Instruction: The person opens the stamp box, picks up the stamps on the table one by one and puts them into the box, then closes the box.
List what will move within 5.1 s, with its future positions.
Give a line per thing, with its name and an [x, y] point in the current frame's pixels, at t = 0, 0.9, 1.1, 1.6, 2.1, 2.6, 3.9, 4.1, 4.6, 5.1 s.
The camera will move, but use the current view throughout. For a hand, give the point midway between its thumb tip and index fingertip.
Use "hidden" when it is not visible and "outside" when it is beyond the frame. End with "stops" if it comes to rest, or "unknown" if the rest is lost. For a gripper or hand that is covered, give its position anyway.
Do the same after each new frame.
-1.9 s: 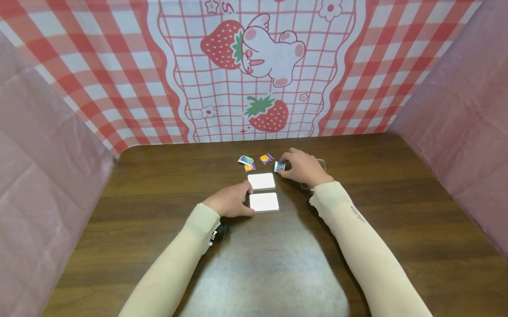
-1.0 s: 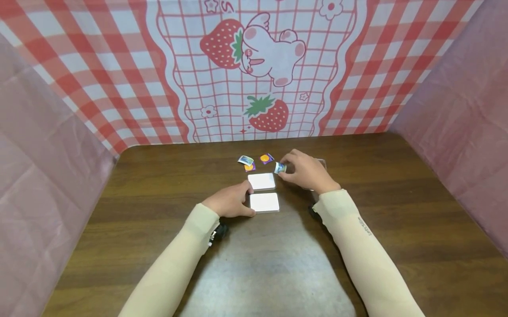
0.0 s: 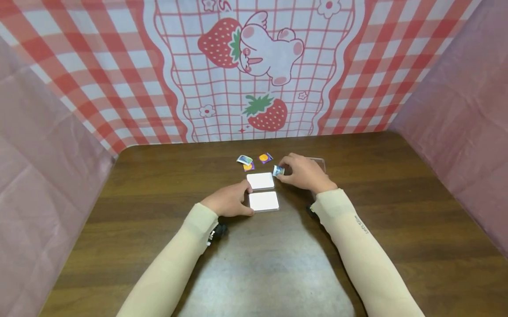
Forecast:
blue-green landscape stamp: [279, 171] [269, 178] [266, 183] [260, 198] [257, 198] stops
right hand: [283, 173] [273, 179] [270, 184] [265, 197] [262, 200] stops

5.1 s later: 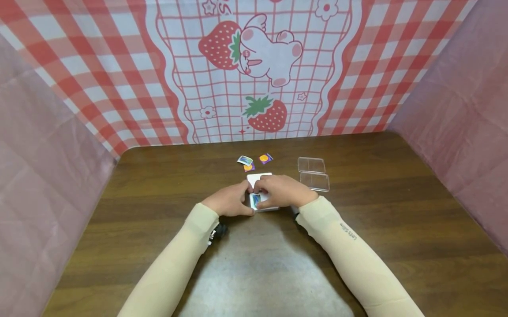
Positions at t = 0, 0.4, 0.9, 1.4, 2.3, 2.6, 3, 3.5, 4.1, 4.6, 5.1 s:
blue-green landscape stamp: [245, 160] [245, 160] [245, 160] [245, 160] [245, 160] [245, 160] [245, 160] [245, 162] [250, 160] [254, 162] [270, 175]
right hand: [261, 201] [269, 185] [277, 179] [276, 180] [275, 180] [270, 167] [253, 161] [250, 163] [254, 162] [257, 163] [272, 178]

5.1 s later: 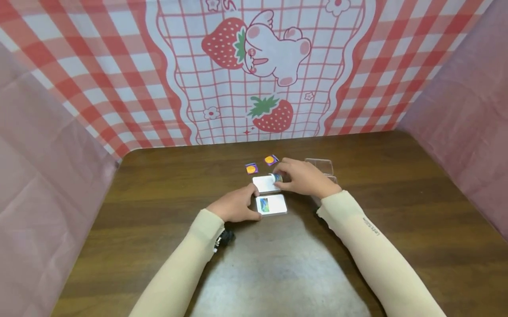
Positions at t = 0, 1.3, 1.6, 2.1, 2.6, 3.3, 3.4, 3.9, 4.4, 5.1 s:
blue-green landscape stamp: [276, 178] [279, 200] [278, 201] [279, 202] [278, 202] [278, 203] [278, 204] [278, 211] stops
left hand: [265, 206] [264, 206] [264, 204] [265, 205] [265, 205] [265, 207] [265, 208] [263, 214] [263, 215] [257, 190]
right hand: [278, 181] [283, 202] [283, 201] [283, 200] [281, 200] [288, 185] [289, 185] stops

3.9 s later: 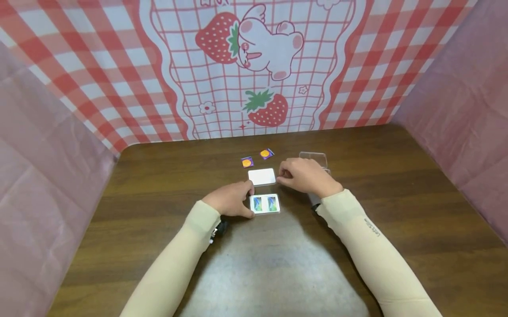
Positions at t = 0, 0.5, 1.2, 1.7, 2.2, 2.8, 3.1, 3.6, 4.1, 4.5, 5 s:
left hand: [258, 206] [258, 207] [253, 183] [257, 179] stops
right hand: [284, 179] [285, 181] [287, 179] [289, 180] [288, 176] [274, 153] [271, 156] [270, 155] [271, 155] [274, 158] [275, 160]

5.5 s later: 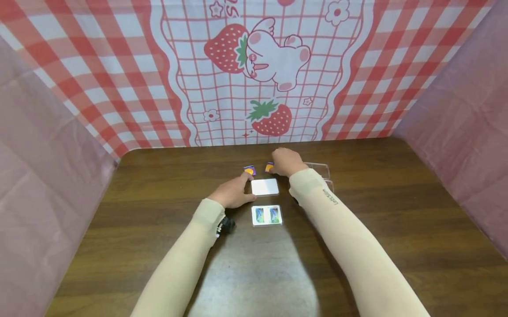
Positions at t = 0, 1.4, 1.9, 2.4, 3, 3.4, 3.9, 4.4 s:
purple and orange stamp: [271, 167] [281, 168] [284, 171] [285, 171] [285, 173] [281, 179] [276, 185] [274, 185]
right hand: [276, 168] [285, 170] [289, 174] [289, 173] [289, 175] [285, 180] [280, 187] [278, 187]

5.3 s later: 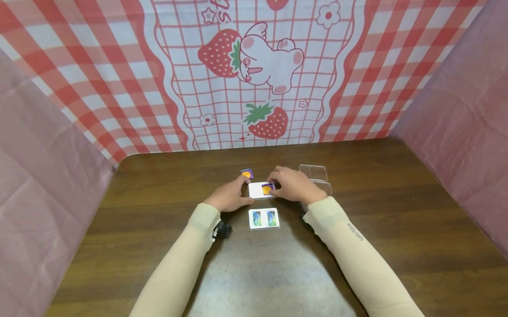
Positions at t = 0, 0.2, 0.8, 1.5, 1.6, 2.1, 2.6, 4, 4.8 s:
right hand: [273, 189] [273, 191] [272, 189] [272, 189] [272, 188] [274, 186] [276, 187] [275, 188] [259, 171]

